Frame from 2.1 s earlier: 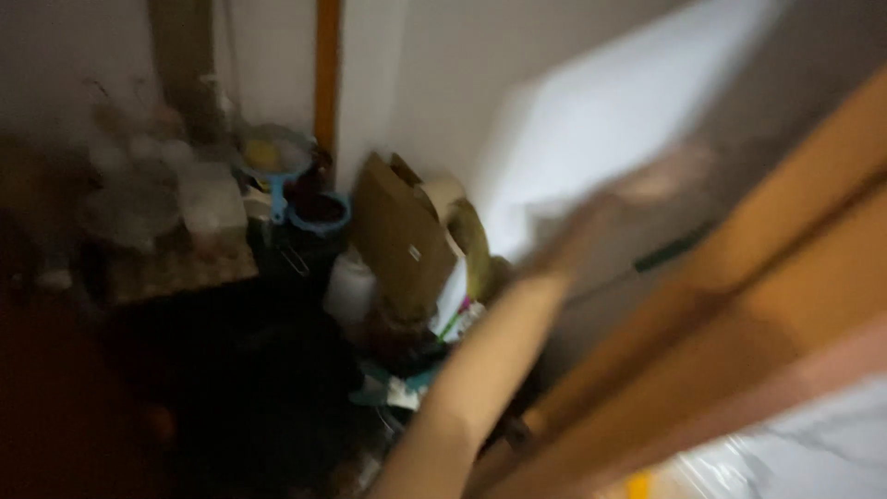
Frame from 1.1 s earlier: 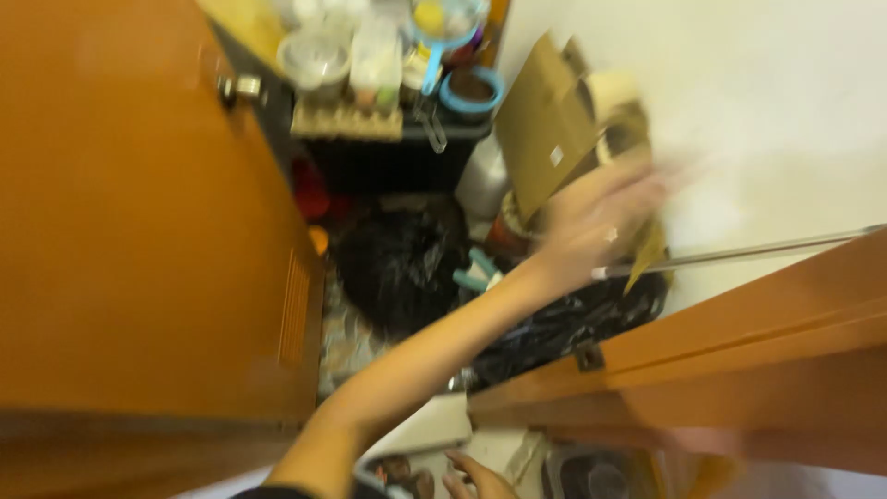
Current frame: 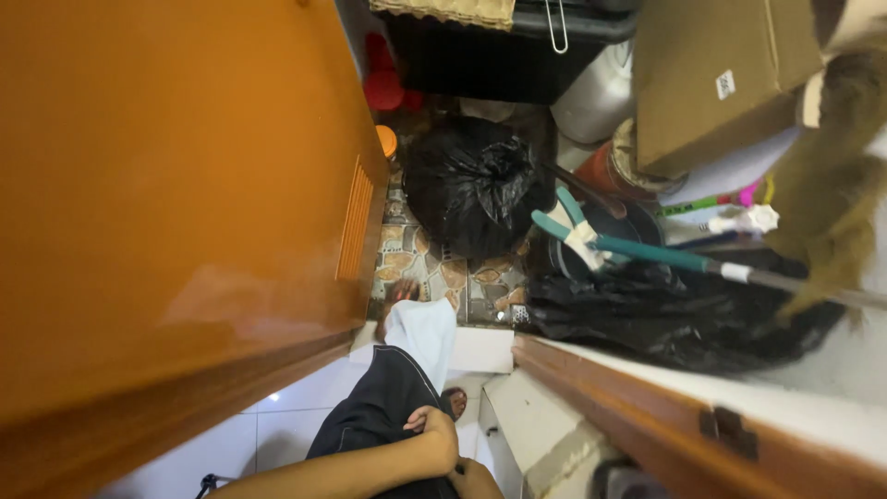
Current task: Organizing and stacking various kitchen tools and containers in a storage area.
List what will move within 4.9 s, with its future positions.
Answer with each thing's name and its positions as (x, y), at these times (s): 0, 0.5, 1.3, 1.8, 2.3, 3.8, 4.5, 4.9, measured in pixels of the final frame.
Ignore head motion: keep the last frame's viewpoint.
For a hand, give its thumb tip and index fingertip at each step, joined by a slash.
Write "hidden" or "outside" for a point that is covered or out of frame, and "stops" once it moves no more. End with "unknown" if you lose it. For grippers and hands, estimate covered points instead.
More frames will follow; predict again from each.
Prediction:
clear plastic container: hidden hidden (526, 60) (526, 60) (526, 60) (526, 60) (538, 59) (554, 47)
left hand: (423, 455)/(419, 438) (413, 335)/(415, 328) (378, 390)/(380, 391) (387, 323)/(393, 326) (415, 332)/(423, 337) (430, 220)/(433, 229) (417, 293)/(415, 305) (447, 322)/(434, 303)
right hand: (442, 469)/(446, 462) (495, 485)/(497, 483) (490, 365)/(489, 365) (475, 321)/(475, 318) (497, 223)/(506, 205) (556, 178)/(575, 175) (545, 43)/(561, 14) (560, 42)/(572, 14)

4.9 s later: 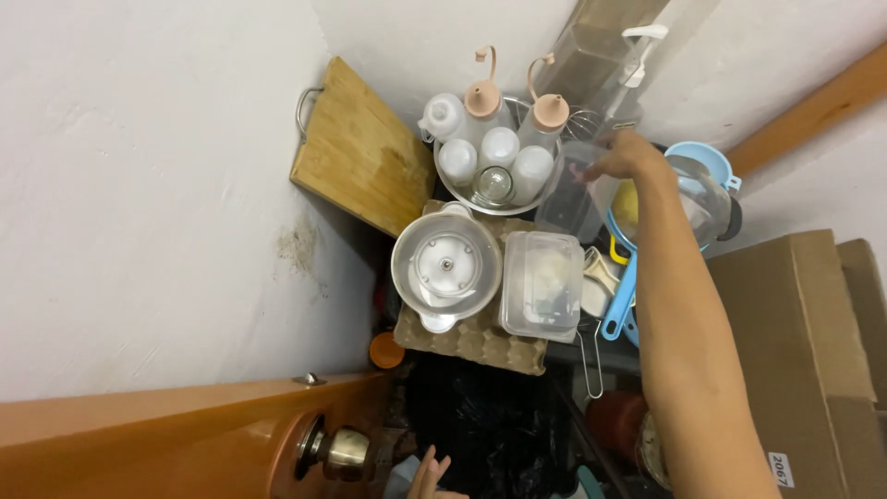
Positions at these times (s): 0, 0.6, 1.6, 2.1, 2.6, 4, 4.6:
round food processor bowl: (445, 266) (445, 266) (445, 266) (458, 265) (411, 257) (446, 269) (453, 263)
stack of clear rectangular containers: (542, 284) (542, 284) (544, 299) (555, 281) (539, 265) (527, 291) (534, 292)
clear plastic container: (577, 191) (581, 257) (553, 294) (558, 275) (561, 269) (535, 287) (543, 289)
left hand: (435, 498)/(422, 462) (497, 340)/(485, 317) (422, 292)/(368, 284) (414, 294)/(405, 278) (387, 304)/(372, 290) (416, 290)/(405, 282) (533, 328)/(504, 295)
right hand: (583, 184)/(598, 149) (605, 210)/(600, 193) (588, 323)/(574, 315) (572, 305)/(579, 297) (573, 313)/(568, 303) (552, 322)/(550, 315) (552, 324)/(562, 320)

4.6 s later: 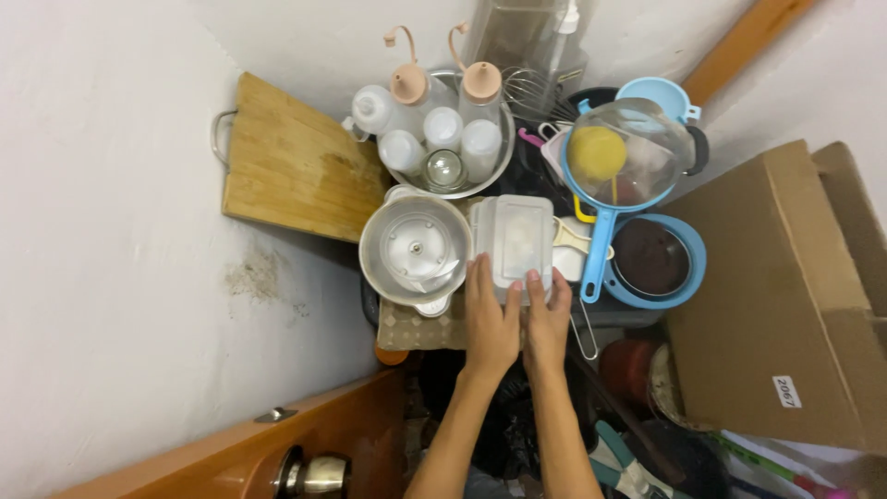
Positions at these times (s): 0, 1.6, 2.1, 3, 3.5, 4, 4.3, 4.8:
stack of clear rectangular containers: (513, 247) (494, 254) stops
clear plastic container: (521, 241) hidden (504, 251) stops
white-capped squeeze bottle: (373, 108) (373, 108) (373, 108) (362, 88) (392, 93) (395, 95) (376, 76) (376, 76)
left hand: (515, 285)/(482, 257) (623, 189)/(626, 151) (419, 86)/(405, 49) (408, 70)/(377, 75) (391, 62)/(385, 86) (383, 65)/(377, 98) (331, 28)/(326, 30) (671, 172)/(631, 86)
right hand: (536, 275)/(550, 268) (692, 409)/(617, 389) unknown

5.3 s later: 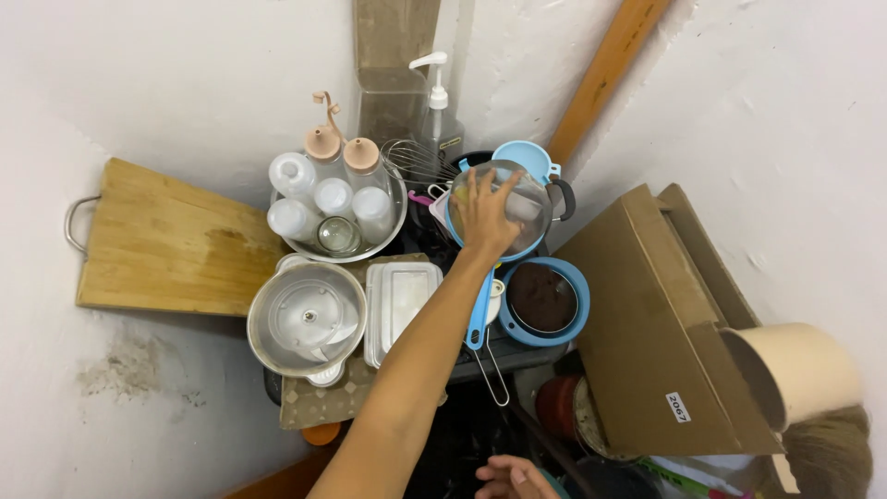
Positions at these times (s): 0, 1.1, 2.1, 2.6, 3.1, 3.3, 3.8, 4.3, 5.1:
blue mesh strainer: (499, 215) (283, 371) (267, 286) (541, 308) (535, 293) (534, 283) (535, 294) stops
small white wire-handled sieve: (493, 302) (493, 302) (493, 302) (493, 302) (493, 302) (493, 302) (493, 302) (462, 316) (456, 322)
left hand: (522, 232)/(515, 172) (308, 399)/(246, 367) (290, 297)/(233, 264) (557, 468)/(527, 391) outside/(523, 483) outside/(511, 484) outside/(482, 473) outside/(458, 462) (389, 444)/(382, 431)
right hand: (518, 467)/(494, 457) (358, 477)/(366, 426) (284, 426)/(300, 374) (533, 403)/(558, 378) (566, 364)/(570, 344) (570, 354)/(576, 331) (584, 340)/(595, 322) (478, 405)/(493, 387) (460, 402)/(475, 401)

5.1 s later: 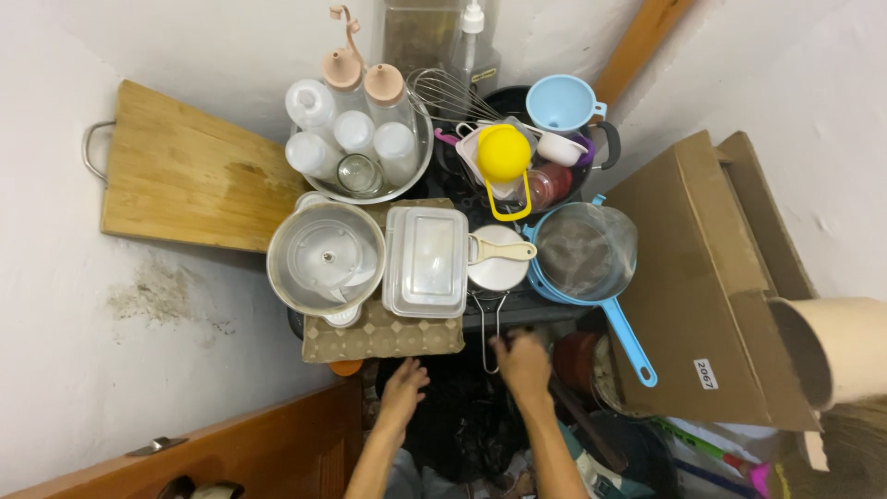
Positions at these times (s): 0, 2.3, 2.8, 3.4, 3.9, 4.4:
yellow measuring cup: (504, 158) (504, 158) (504, 158) (504, 158) (496, 146) (595, 136)
small white wire-handled sieve: (496, 259) (502, 227) stops
cream plastic utensil: (502, 251) outside hidden hidden hidden hidden
metal whisk: (442, 93) hidden (419, 46) (441, 53) stops
right hand: (491, 337)/(504, 337) outside (471, 94)/(456, 58) (472, 366)/(468, 350) (492, 172)/(530, 120) (637, 159)/(603, 145)

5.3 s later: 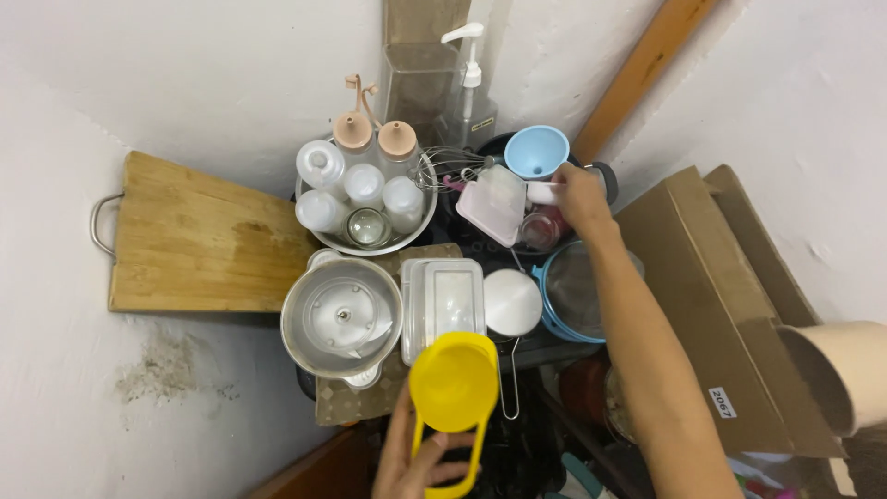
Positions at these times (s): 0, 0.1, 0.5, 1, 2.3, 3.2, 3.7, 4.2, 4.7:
yellow measuring cup: (453, 392) (423, 371) (444, 370) (484, 415) (481, 426) (501, 491) outside outside outside
nested white and red measuring cups: (543, 193) (551, 190) (578, 338) (528, 445) (478, 458) outside outside outside outside
purple measuring cup: (571, 197) (571, 197) (571, 197) (571, 197) (592, 186) (623, 442) outside outside outside
left hand: (443, 432)/(417, 376) (416, 410)/(388, 359) (411, 393)/(387, 356) (468, 448)/(461, 385) outside/(442, 430) outside/(466, 451) outside outside outside
right hand: (558, 187)/(559, 182) (565, 185)/(568, 179) (623, 320)/(618, 309) (551, 441)/(560, 425) (600, 189)/(598, 178) (663, 448)/(665, 425) outside outside outside/(560, 496)

